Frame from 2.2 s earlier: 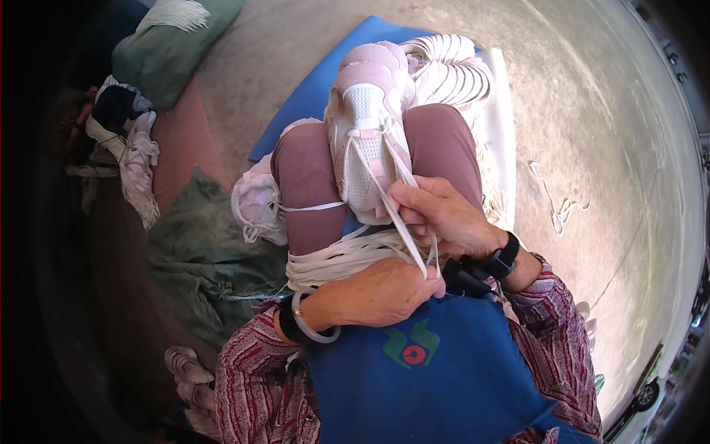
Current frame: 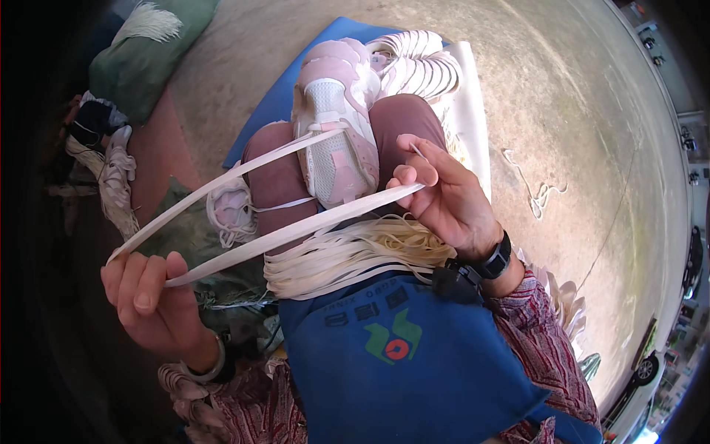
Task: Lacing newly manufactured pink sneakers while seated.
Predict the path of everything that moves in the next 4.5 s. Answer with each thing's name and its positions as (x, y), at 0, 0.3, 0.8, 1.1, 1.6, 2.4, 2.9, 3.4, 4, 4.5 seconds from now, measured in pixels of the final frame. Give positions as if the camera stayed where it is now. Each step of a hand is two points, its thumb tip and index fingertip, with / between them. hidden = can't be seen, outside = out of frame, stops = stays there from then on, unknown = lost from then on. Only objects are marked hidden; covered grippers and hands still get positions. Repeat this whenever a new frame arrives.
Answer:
white flat shoelace: (266, 200) (250, 171) (296, 242) (351, 247) (326, 198) (320, 142) (319, 144) (310, 155) (326, 146) (329, 140)
left hand: (126, 288)/(124, 302) (107, 264)/(124, 314) (309, 406)/(308, 400) (394, 377)/(383, 365) (321, 182)/(354, 180) (122, 312)/(125, 310) (97, 335)/(99, 337) (103, 300)/(99, 278) (298, 181)/(299, 180) (298, 159)/(300, 159)
right hand: (432, 142)/(407, 144) (416, 141)/(390, 146) (373, 227)/(358, 219) (365, 173)/(357, 168) (331, 218)/(338, 234) (458, 122)/(451, 127) (463, 122)/(457, 120) (411, 187)/(411, 181) (411, 181)/(402, 173) (394, 160)/(392, 154)

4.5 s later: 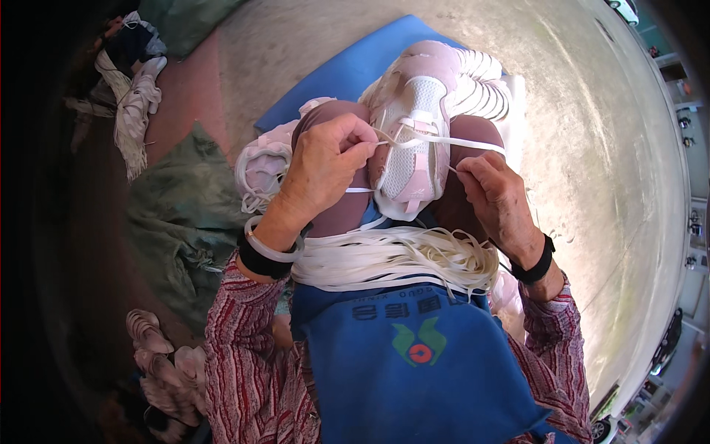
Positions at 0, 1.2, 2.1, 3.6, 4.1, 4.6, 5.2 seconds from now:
white flat shoelace: (408, 137) (414, 137) (415, 134) (410, 131) (428, 134) (435, 134) (449, 136)
left hand: (369, 145)/(370, 145) (361, 132)/(357, 127) (371, 126)/(364, 124) (376, 128)/(381, 119) (376, 127)/(374, 120) (391, 123)/(387, 116) (381, 145)/(379, 124)
right hand: (464, 177)/(464, 172) (454, 143)/(457, 140) (455, 136)/(452, 139) (435, 163)/(434, 141) (394, 218)/(394, 212) (407, 151)/(406, 138) (391, 140)/(399, 140)

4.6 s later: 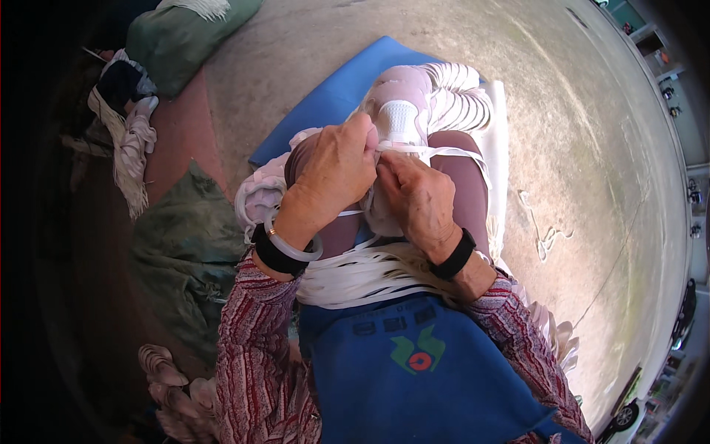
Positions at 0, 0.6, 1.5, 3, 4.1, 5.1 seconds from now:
white flat shoelace: (408, 150) (423, 149) (384, 154) (419, 222) (384, 254) (384, 181)
left hand: (367, 145)/(362, 139) (360, 167)/(357, 147) (378, 201)/(370, 194) (393, 179)/(400, 199) (394, 182)/(393, 195) (384, 206)/(384, 222)
right hand: (384, 170)/(383, 157) (370, 161)/(377, 160) (407, 235)/(404, 242) (422, 287)/(418, 296) (399, 277)/(402, 260) (411, 171)/(412, 155)

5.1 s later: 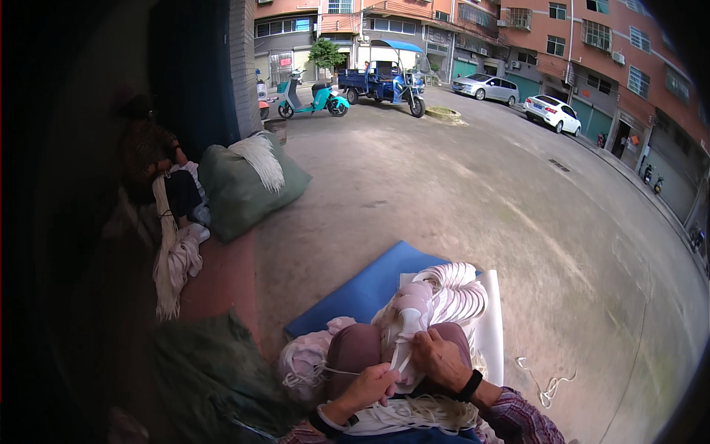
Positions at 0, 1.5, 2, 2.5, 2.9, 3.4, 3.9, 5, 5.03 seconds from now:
white flat shoelace: (399, 357) (389, 364) (401, 362) (415, 365) (407, 358) (408, 348) (402, 346) (407, 346) (408, 347)
left hand: (399, 372)/(398, 383) (381, 384)/(381, 394) (396, 389)/(394, 399) (415, 386)/(421, 399) (397, 355)/(412, 360) (272, 347)/(281, 362) (161, 340)/(167, 336) (377, 353)/(376, 352) (377, 352)/(376, 350)
right hand: (417, 352)/(418, 342) (409, 353)/(408, 342) (415, 359)/(416, 348) (422, 367)/(414, 375) (421, 377)/(417, 377) (457, 359)/(451, 374) (471, 341)/(467, 352) (460, 365)/(461, 363) (464, 363)/(465, 362)

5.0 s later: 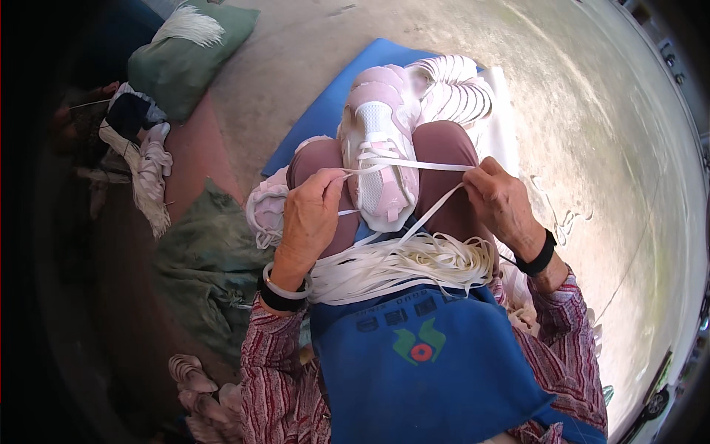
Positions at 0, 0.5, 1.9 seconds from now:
left hand: (340, 179)/(340, 176) (344, 165)/(345, 168) (340, 170)/(338, 174)
right hand: (472, 186)/(473, 184) (432, 210)/(428, 199) (431, 221)/(436, 213)

